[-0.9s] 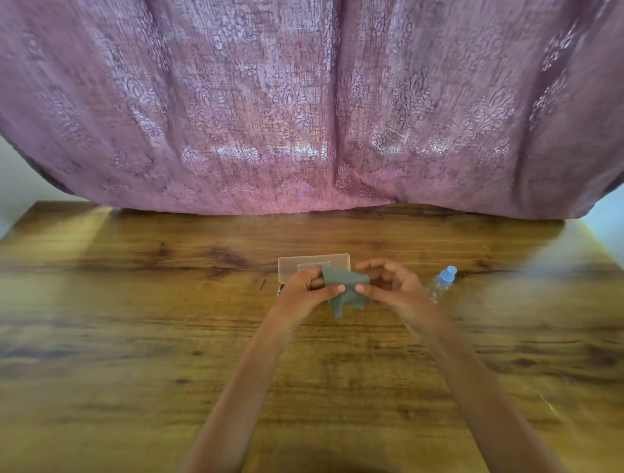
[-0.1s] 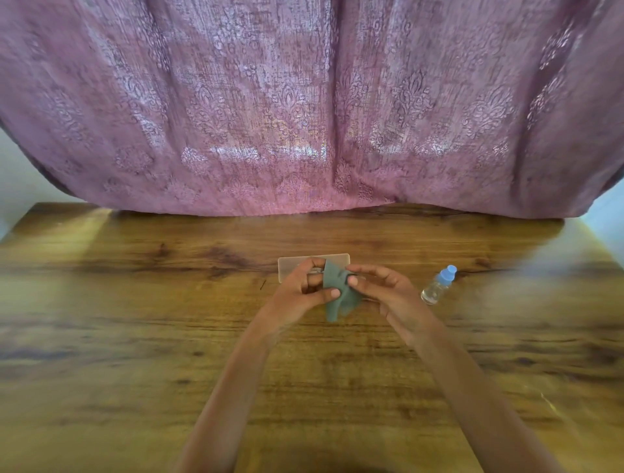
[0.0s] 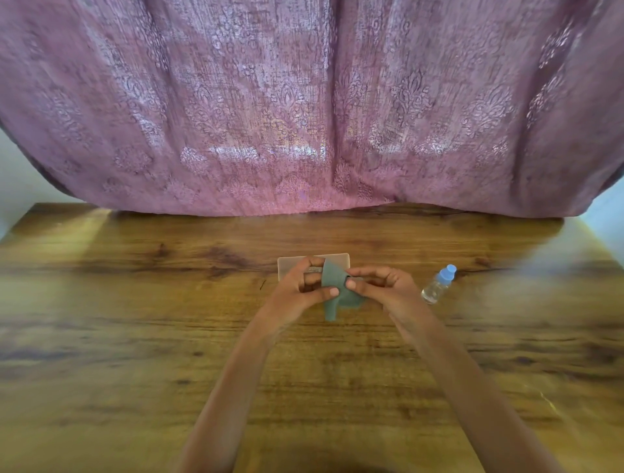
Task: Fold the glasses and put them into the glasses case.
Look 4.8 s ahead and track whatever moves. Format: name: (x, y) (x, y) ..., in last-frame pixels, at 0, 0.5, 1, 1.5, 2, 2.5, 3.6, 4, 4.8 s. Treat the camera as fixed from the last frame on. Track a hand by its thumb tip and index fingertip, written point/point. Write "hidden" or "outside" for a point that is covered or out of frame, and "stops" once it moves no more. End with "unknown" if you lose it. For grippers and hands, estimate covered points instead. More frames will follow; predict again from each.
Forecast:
grey-green cleaning cloth: (339, 290) (338, 293) (344, 294) (339, 291) (333, 286) (330, 280) (359, 278) (350, 276) (314, 288)
translucent plastic glasses case: (298, 267) (298, 267) (298, 267) (298, 267) (298, 267) (298, 267) (314, 276) stops
left hand: (336, 292)/(333, 266) (329, 291)/(331, 276) (329, 277)/(330, 277) (331, 299)/(329, 270) (310, 278)/(321, 243) (315, 271)/(326, 267) (314, 303)/(284, 261) (303, 297)/(280, 272) (309, 310)/(281, 274)
right hand: (348, 286)/(346, 273) (346, 291)/(343, 272) (347, 273)/(350, 276) (347, 296)/(343, 265) (350, 286)/(345, 274) (353, 278)/(349, 274) (362, 270)/(366, 266) (351, 269)/(357, 263) (322, 280)/(328, 278)

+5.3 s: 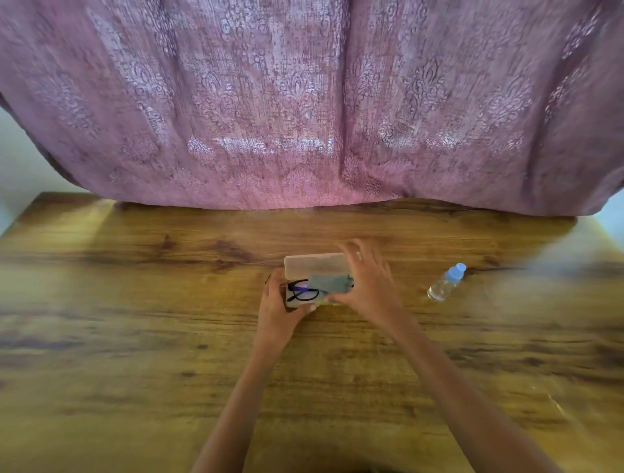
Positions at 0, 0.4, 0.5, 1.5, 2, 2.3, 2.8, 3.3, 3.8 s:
translucent plastic glasses case: (319, 278) (320, 281) (319, 283) (316, 288) (328, 277) (339, 261) (346, 258) stops
small clear spray bottle with blue cap: (447, 282) (447, 282) (447, 282) (447, 282) (447, 282) (447, 282) (447, 282) (452, 279) (411, 255)
left hand: (314, 305)/(282, 269) (314, 307)/(290, 271) (313, 306)/(288, 271) (303, 301)/(294, 273) (319, 291)/(305, 267) (330, 274)/(317, 252) stops
right hand: (323, 297)/(339, 241) (335, 307)/(331, 251) (334, 307)/(331, 257) (347, 307)/(333, 278) (364, 297)/(345, 264) (371, 275)/(357, 245) (379, 254)/(378, 237) (434, 272)/(457, 262) (394, 260)/(406, 263)

